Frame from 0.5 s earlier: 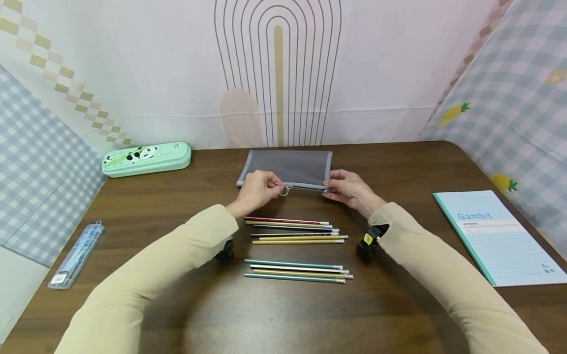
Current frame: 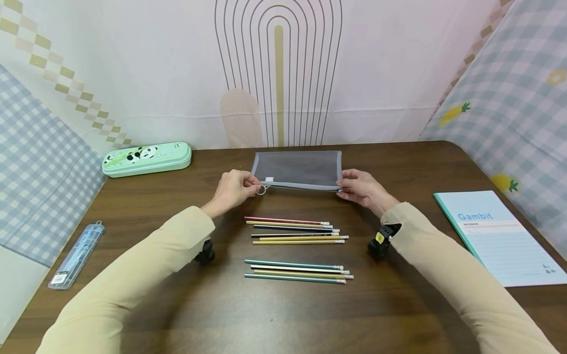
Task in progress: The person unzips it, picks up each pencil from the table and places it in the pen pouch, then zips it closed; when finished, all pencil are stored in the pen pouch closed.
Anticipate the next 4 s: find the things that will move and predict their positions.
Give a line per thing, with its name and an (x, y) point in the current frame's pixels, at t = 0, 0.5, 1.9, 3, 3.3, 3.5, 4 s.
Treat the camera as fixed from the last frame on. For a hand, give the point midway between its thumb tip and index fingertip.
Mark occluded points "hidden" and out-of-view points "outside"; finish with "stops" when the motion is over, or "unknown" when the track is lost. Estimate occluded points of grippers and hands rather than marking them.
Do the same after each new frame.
left hand: (262, 187) (252, 188) (261, 173) (262, 177) (267, 180) (261, 180) (287, 177)
right hand: (339, 179) (346, 178) (349, 177) (323, 188) (313, 185) (316, 180) (307, 176)

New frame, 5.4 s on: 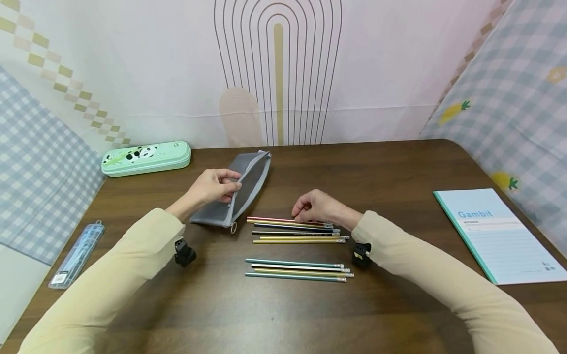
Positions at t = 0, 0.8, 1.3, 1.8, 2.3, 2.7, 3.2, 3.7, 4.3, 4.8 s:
gray mesh zipper pouch: (239, 190) (237, 191) (240, 191) (245, 194) (246, 193) (244, 194) (243, 195) (242, 194) (251, 195) (255, 195)
red pencil: (289, 220) (306, 206) (287, 193) (263, 193) hidden hidden hidden hidden hidden hidden
yellow pencil: (290, 224) (290, 224) (290, 224) (290, 224) (290, 224) (290, 224) (293, 226) (301, 213) (279, 196) (267, 196)
left hand: (243, 182) (242, 184) (246, 185) (254, 186) (253, 185) (252, 186) (251, 186) (250, 186) (259, 186) (265, 186)
right hand: (298, 219) (316, 209) (287, 194) (265, 194) (277, 197) (301, 220) (305, 224) (314, 215) (281, 200) (266, 197)

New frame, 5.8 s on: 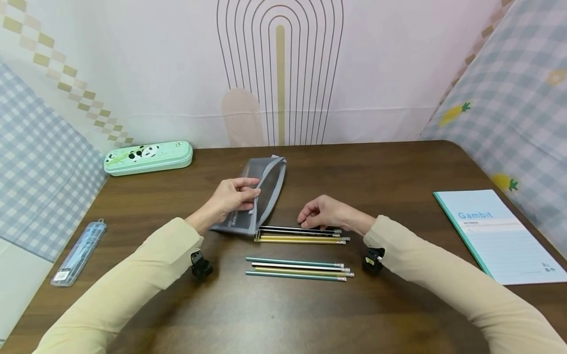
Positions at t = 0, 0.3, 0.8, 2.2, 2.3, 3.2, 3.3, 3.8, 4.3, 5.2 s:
dark navy pencil: (300, 229) (299, 229) (299, 229) (270, 195) (268, 195) hidden hidden hidden hidden hidden
black and white striped pencil: (299, 234) (299, 234) (299, 234) (299, 234) (299, 234) (299, 234) (299, 234) (299, 235) (302, 228) (288, 199)
right hand: (303, 225) (304, 229) (307, 229) (272, 196) (270, 197) (305, 228) (305, 230) (307, 232) (314, 226) (289, 203)

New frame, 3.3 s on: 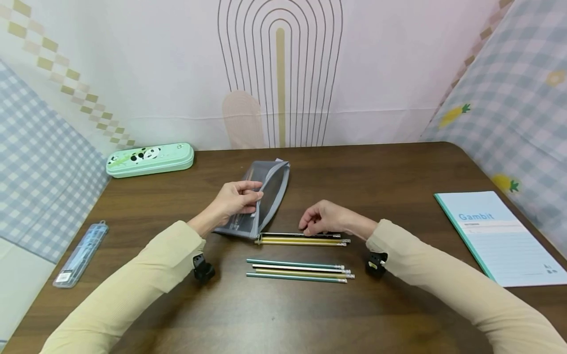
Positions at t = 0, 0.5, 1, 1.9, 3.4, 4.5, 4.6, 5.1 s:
black and white striped pencil: (300, 235) (299, 236) (302, 229) (288, 200) hidden hidden hidden hidden
yellow pencil: (306, 239) (306, 239) (306, 239) (306, 239) (306, 240) (309, 207) (305, 202) (283, 207)
right hand: (305, 231) (307, 234) (314, 227) (289, 205) (308, 239) (308, 208) (305, 201) (284, 203)

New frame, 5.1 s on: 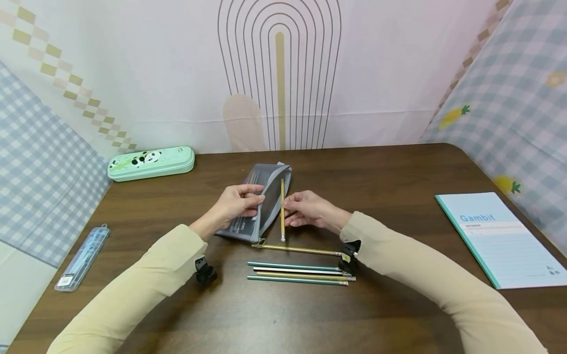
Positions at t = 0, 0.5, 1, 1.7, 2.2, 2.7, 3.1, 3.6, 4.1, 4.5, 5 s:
yellow pencil: (283, 209) (267, 204) hidden hidden hidden hidden hidden hidden hidden hidden hidden
yellow pencil: (300, 250) (300, 250) (300, 250) (299, 250) (298, 250) (305, 245) (307, 226) (279, 208) (265, 206) hidden hidden
right hand: (284, 205) (276, 199) (299, 232) (304, 250) (305, 249) (313, 245) (308, 227) (280, 204) (272, 204) (296, 237) (308, 267)

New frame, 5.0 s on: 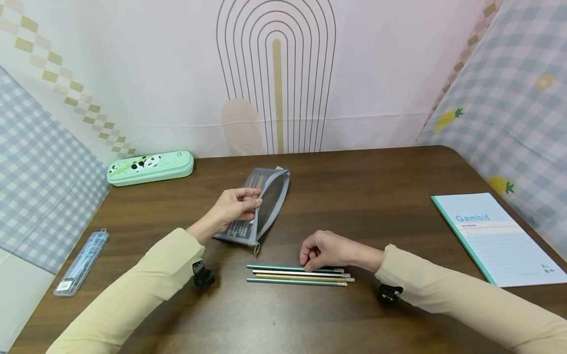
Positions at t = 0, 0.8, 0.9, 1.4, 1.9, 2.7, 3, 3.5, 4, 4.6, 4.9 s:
teal pencil: (295, 268) (298, 256) (299, 248) (299, 218) (275, 209) hidden hidden hidden hidden hidden hidden
white and black striped pencil: (301, 273) (301, 273) (301, 273) (301, 273) (301, 273) (301, 273) (301, 273) (302, 275) (303, 277) (306, 233) (293, 219)
right hand: (307, 268) (312, 259) (312, 253) (301, 219) (277, 208) (289, 229) (303, 258) (305, 275) (308, 279) (304, 229) (293, 215)

